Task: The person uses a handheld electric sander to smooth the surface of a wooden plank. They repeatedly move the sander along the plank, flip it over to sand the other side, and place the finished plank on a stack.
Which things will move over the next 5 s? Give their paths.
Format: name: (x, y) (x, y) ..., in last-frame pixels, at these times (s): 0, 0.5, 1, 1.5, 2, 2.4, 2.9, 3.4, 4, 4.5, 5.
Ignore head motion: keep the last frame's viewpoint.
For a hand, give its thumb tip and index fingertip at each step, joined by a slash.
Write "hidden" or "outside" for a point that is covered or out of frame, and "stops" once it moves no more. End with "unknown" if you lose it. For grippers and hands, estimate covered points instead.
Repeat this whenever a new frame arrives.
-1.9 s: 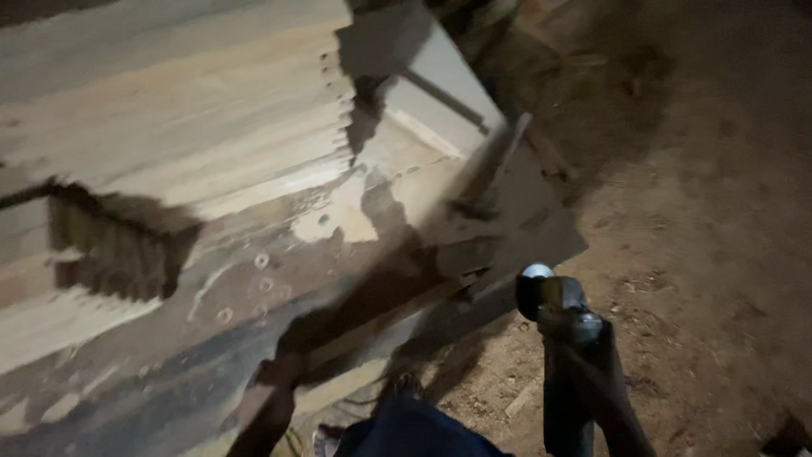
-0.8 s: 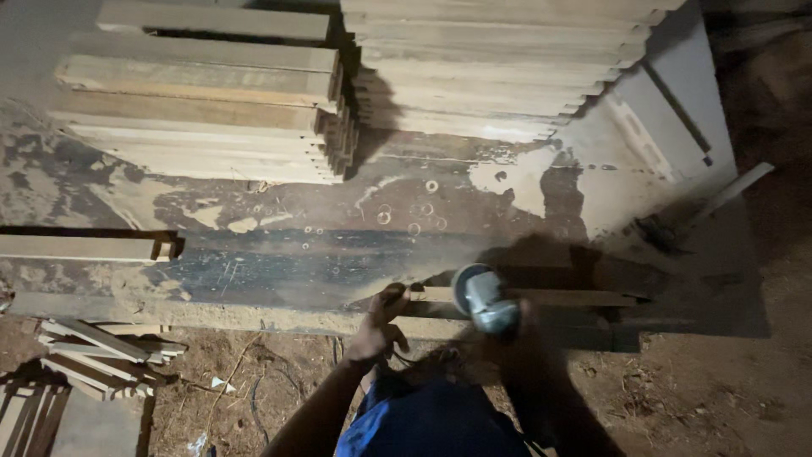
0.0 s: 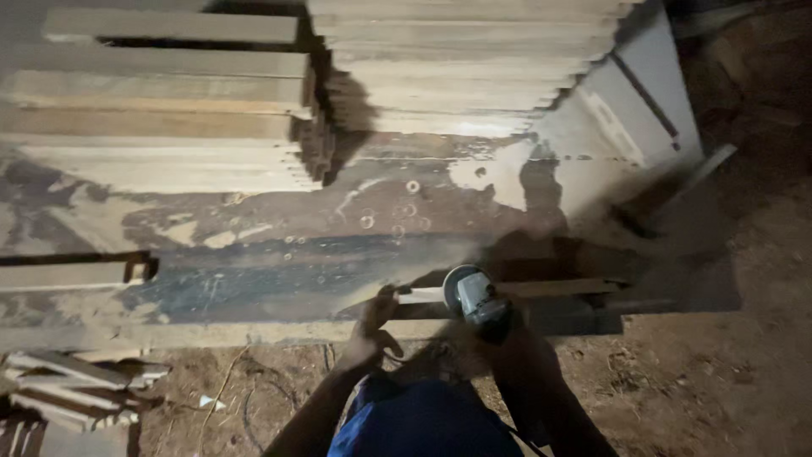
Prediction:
handheld electric disc sander: (478, 302) (548, 294) (622, 303) (603, 295) (476, 291) (455, 295) (592, 293) (468, 288) (615, 286) (675, 330) (690, 334)
narrow wooden plank with tenon ends: (510, 291) (483, 291) (484, 292) (477, 291) (500, 287) (492, 288) (499, 288) (493, 283) (491, 283) (462, 284) (429, 268)
left hand: (386, 334)/(386, 295) (372, 335)/(370, 294) (379, 335)/(375, 297) (379, 339)/(369, 295) (383, 347)/(379, 298) (378, 340)/(378, 297) (390, 339)/(386, 294) (385, 336)/(382, 294) (390, 329)/(386, 284) (373, 297)/(374, 283) (353, 292)/(353, 266)
right hand: (473, 336)/(498, 299) (541, 329)/(584, 290) (607, 319)/(644, 314) (591, 316)/(628, 303) (470, 329)/(489, 297) (454, 331)/(477, 292) (568, 316)/(594, 292) (461, 316)/(480, 277) (608, 310)/(622, 304) (659, 342)/(654, 341) (671, 344)/(665, 343)

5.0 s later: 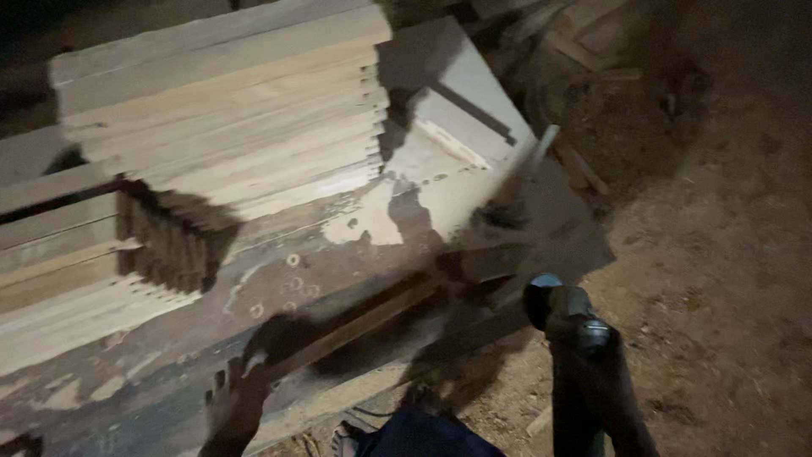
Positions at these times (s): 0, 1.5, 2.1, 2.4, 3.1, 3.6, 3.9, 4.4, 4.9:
handheld electric disc sander: (571, 319) (467, 305) (326, 371) (313, 382) (377, 352) (307, 392) (316, 381) (367, 369) (463, 321)
narrow wooden plank with tenon ends: (345, 333) (397, 332) (408, 334) (406, 338) (407, 336) (409, 331) (411, 339) (408, 335) (399, 338)
left hand: (269, 393)/(262, 365) (296, 416)/(281, 372) (301, 423)/(295, 389) (302, 421)/(299, 389) (305, 418)/(300, 392) (303, 416)/(304, 390) (303, 405)/(305, 388) (305, 428)/(300, 378) (297, 426)/(294, 379)
right hand: (557, 336)/(556, 335) (474, 336)/(494, 298) (320, 415)/(355, 349) (316, 427)/(344, 362) (378, 373)/(390, 345) (298, 449)/(325, 398) (310, 421)/(332, 363) (367, 419)/(392, 370) (453, 353)/(480, 313)

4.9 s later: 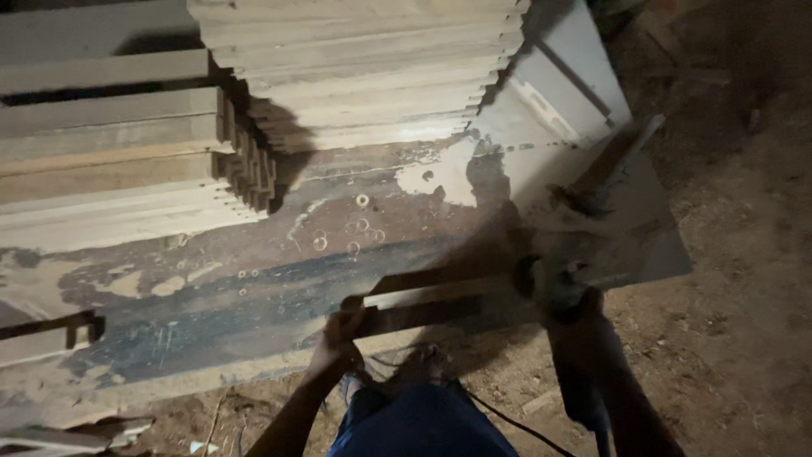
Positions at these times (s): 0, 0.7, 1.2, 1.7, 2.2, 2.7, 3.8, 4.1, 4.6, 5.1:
handheld electric disc sander: (553, 287) (468, 297) (568, 286) (593, 289) (573, 284) (433, 293) (643, 307) (635, 292) (521, 288) (523, 283)
narrow wooden plank with tenon ends: (466, 291) (464, 286) (458, 287) (453, 287) (456, 285) (474, 279) (451, 286) (378, 293) (370, 299) (363, 318)
left hand: (356, 349)/(357, 306) (355, 348)/(350, 311) (357, 335)/(351, 309) (351, 336)/(345, 307) (348, 336)/(345, 308) (359, 337)/(359, 309) (419, 302)/(429, 272) (354, 308)/(353, 276) (382, 304)/(365, 269) (411, 320)/(414, 277)
right hand: (539, 314)/(569, 283) (462, 321)/(486, 293) (555, 313)/(593, 288) (585, 309)/(615, 302) (563, 309)/(601, 288) (437, 333)/(456, 288) (637, 319)/(635, 314) (630, 321)/(620, 312) (554, 301)/(522, 309) (520, 311)/(545, 268)

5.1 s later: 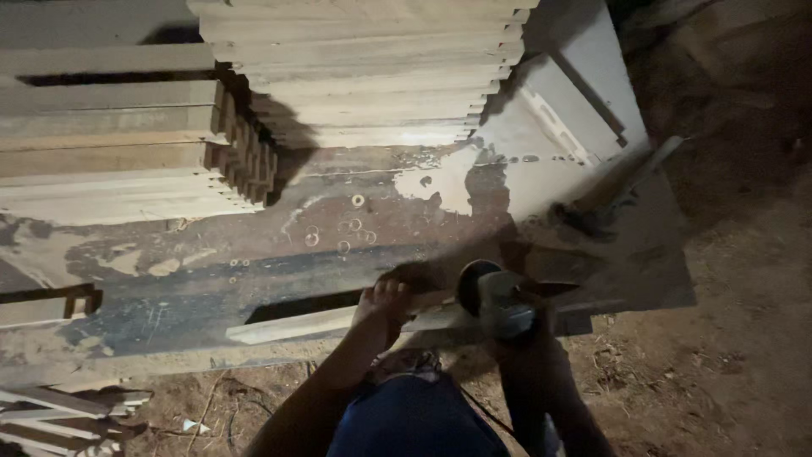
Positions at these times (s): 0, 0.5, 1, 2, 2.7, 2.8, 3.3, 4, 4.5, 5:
handheld electric disc sander: (500, 302) (480, 305) (474, 305) (476, 302) (488, 304) (493, 303) (475, 301) (485, 310) (471, 309) (470, 310)
left hand: (392, 327)/(401, 284) (403, 323)/(403, 290) (400, 331)/(405, 298) (399, 330)/(407, 296) (406, 322)/(405, 301) (402, 317)/(405, 298) (397, 327)/(403, 296) (403, 331)/(411, 292) stops
right hand: (493, 331)/(525, 289) (467, 340)/(506, 288) (460, 341)/(501, 290) (460, 337)/(500, 288) (477, 339)/(515, 296) (479, 337)/(521, 290) (460, 340)/(500, 289) (476, 347)/(510, 291) (460, 347)/(498, 293) (461, 354)/(493, 302)

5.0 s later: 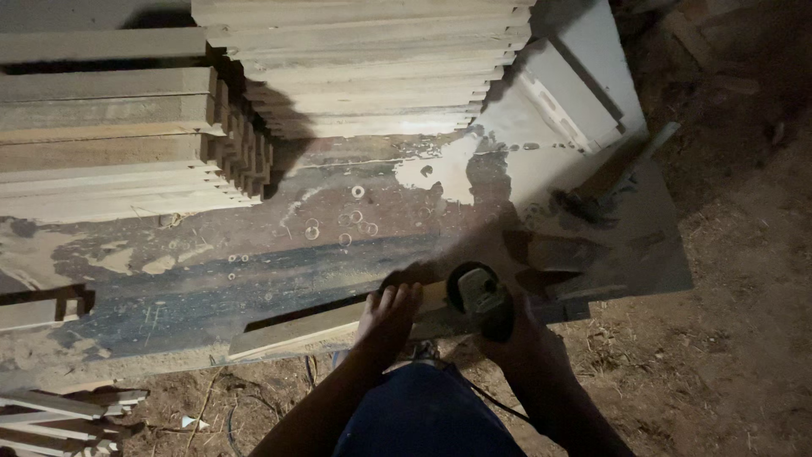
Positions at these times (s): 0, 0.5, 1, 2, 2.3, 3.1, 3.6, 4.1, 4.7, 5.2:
handheld electric disc sander: (482, 301) (482, 301) (484, 301) (504, 301) (515, 309) (479, 311) stops
left hand: (409, 326)/(417, 287) (406, 320)/(417, 286) (406, 323)/(417, 287) (418, 318)/(417, 284) (414, 309)/(405, 266) (409, 318)/(405, 292) stops
right hand: (475, 345)/(505, 291) (475, 340)/(509, 288) (476, 341)/(506, 294) (493, 339)/(523, 292) (505, 345)/(542, 287) (469, 354)/(504, 304) (464, 358)/(498, 302) (466, 356)/(498, 308) (467, 357)/(497, 305) (474, 353)/(506, 307)

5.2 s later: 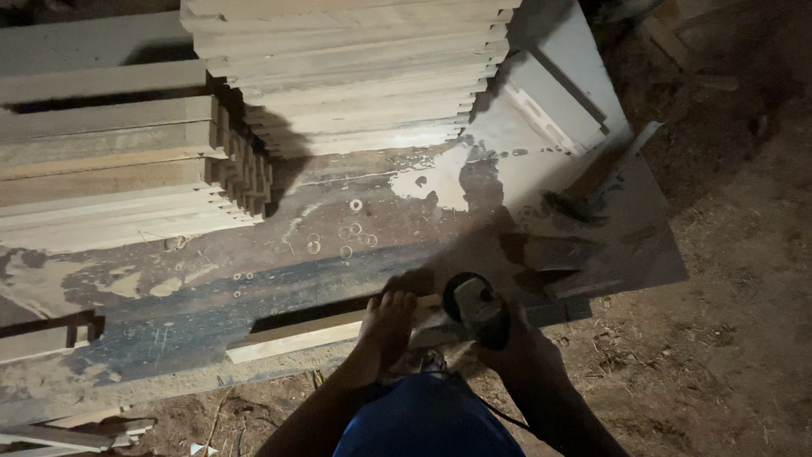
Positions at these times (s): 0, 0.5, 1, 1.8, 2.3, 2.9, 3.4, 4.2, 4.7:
handheld electric disc sander: (478, 310) (481, 304) (480, 307) (483, 307) (480, 309) (482, 306) (501, 301) (469, 307) (464, 307)
right hand: (475, 351)/(504, 304) (476, 340)/(503, 296) (477, 346)/(504, 301) (474, 347)/(503, 298) (475, 346)/(504, 302) (471, 338)/(505, 296) (492, 332)/(519, 301) (462, 345)/(486, 304) (455, 345)/(484, 299)

